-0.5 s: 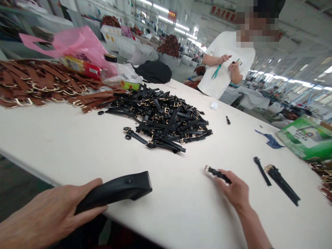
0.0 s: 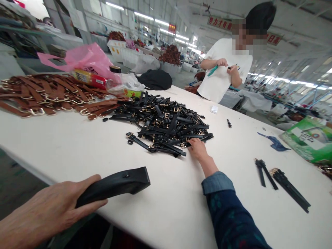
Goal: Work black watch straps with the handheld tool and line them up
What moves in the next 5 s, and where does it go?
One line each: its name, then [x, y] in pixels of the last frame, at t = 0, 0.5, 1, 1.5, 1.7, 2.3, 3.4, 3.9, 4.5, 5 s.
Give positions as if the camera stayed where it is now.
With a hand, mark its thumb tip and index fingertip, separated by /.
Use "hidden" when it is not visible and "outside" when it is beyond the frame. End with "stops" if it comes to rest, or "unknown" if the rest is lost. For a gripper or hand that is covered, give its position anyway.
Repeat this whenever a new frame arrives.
black handheld electric trimmer: hidden hidden [128, 196] [130, 198] [139, 192] [149, 196] [139, 195] [137, 177] [155, 190] [151, 199]
black watch strap with gold buckle: hidden [179, 190] [172, 200] [172, 203] [175, 202] [178, 203] [174, 201] [169, 198] [179, 200] [178, 199]

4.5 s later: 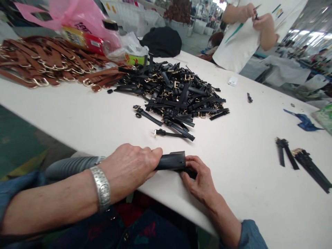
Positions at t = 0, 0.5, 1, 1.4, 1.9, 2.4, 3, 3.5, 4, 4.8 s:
black handheld electric trimmer: [166, 162] [162, 168] [140, 152] [139, 173] [138, 169] [138, 170] [133, 170] [141, 173] [140, 175] hidden
black watch strap with gold buckle: [189, 172] [188, 171] [177, 172] [180, 178] [180, 178] [181, 177] [178, 176] [180, 177] stops
left hand: [151, 165]/[149, 163] [140, 172]/[144, 170] [124, 160]/[121, 157] [122, 179]/[122, 176] [124, 178]/[119, 174] [125, 180]/[122, 175] [117, 183]/[113, 176] [127, 183]/[122, 180] [126, 184]/[122, 182] unknown
right hand: [184, 174]/[181, 170] [186, 176]/[181, 169] [183, 174]/[178, 174] [179, 179]/[175, 183] [171, 179]/[168, 176] [175, 174]/[172, 177] [178, 166]/[175, 167] [173, 175]/[168, 177] [173, 166]/[173, 173] [183, 172]/[181, 177]

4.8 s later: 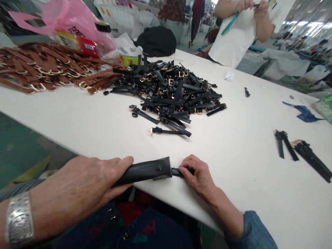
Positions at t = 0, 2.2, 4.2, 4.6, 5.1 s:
black watch strap with gold buckle: [179, 172] [179, 172] [295, 156] stops
black watch strap with gold buckle: [217, 110] [217, 110] [217, 110] [217, 118] [206, 165]
right hand: [180, 168]/[178, 173] [183, 176]/[178, 172] [225, 120]/[231, 110] [206, 124]/[209, 118] [212, 174]/[206, 160]

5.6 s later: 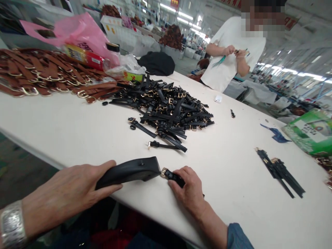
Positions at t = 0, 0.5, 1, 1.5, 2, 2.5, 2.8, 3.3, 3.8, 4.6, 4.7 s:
black handheld electric trimmer: [129, 172] [140, 181] [142, 178] [148, 179] [141, 175] [161, 168] [147, 176] [154, 162] [164, 170] [152, 163] [145, 163]
black watch strap with gold buckle: [179, 180] [180, 185] [179, 185] [181, 186] [179, 184] [182, 184] [180, 185] [176, 182] [185, 183] [178, 182] [177, 183]
left hand: [115, 178]/[112, 178] [127, 189]/[122, 188] [128, 185]/[124, 184] [134, 186]/[130, 185] [126, 181]/[124, 178] [147, 175]/[144, 169] [134, 182]/[130, 177] [142, 170]/[137, 164] [151, 175]/[147, 169] [141, 171]/[135, 165] [133, 173]/[126, 167]
right hand: [171, 182]/[170, 176] [175, 187]/[174, 184] [178, 190]/[177, 187] [177, 190]/[176, 187] [177, 189]/[176, 186] [177, 187]/[179, 184] [175, 189]/[176, 184] [176, 188]/[179, 183] [177, 187]/[182, 184] [176, 184]/[175, 182] [176, 186]/[174, 185]

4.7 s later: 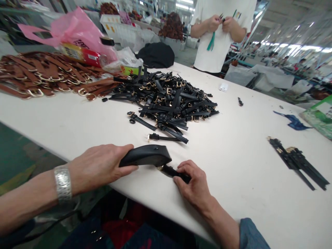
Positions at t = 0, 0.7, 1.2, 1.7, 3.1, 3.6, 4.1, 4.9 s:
black handheld electric trimmer: [146, 156] [149, 169] [146, 176] [136, 176] [153, 180] [153, 178] [162, 176] [162, 178]
black watch strap with gold buckle: [179, 175] [179, 182] [180, 182] [179, 183] [185, 185] [185, 185] [188, 184] [188, 184]
left hand: [133, 165]/[128, 160] [133, 178]/[129, 174] [132, 187]/[128, 184] [121, 183]/[118, 181] [133, 187]/[137, 185] [135, 178]/[137, 181] [144, 177]/[145, 175] [139, 176]/[144, 178]
right hand: [178, 178]/[176, 177] [175, 184]/[175, 186] [176, 185]/[174, 181] [175, 186]/[171, 181] [180, 189]/[179, 184] stops

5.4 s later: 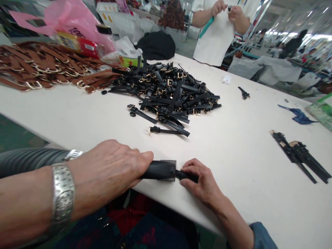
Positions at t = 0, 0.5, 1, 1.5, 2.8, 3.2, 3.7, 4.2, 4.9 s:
black handheld electric trimmer: [157, 170] [152, 156] [164, 162] [146, 164] [109, 154] [117, 164] [121, 169] [130, 159] [130, 158]
black watch strap with gold buckle: [187, 176] [182, 173] [189, 175] [184, 175] [265, 150] [263, 139] stops
black watch strap with gold buckle: [169, 131] [169, 131] [169, 131] [169, 131] [169, 131] [170, 131] [169, 156] [169, 162] [164, 162]
left hand: [137, 168]/[139, 173] [137, 161]/[137, 157] [150, 162]/[150, 158] [134, 171]/[130, 166] [94, 162]/[93, 159] [100, 176]/[99, 172] [104, 182]/[103, 178] [115, 170]/[113, 166] [117, 169]/[113, 164]
right hand: [183, 182]/[178, 178] [184, 181]/[179, 178] [184, 180]/[181, 178] [184, 182]/[179, 177] [260, 142]/[264, 140] [155, 135]/[151, 129] [154, 158]/[151, 158] [165, 165]/[160, 161] [168, 164]/[165, 167]

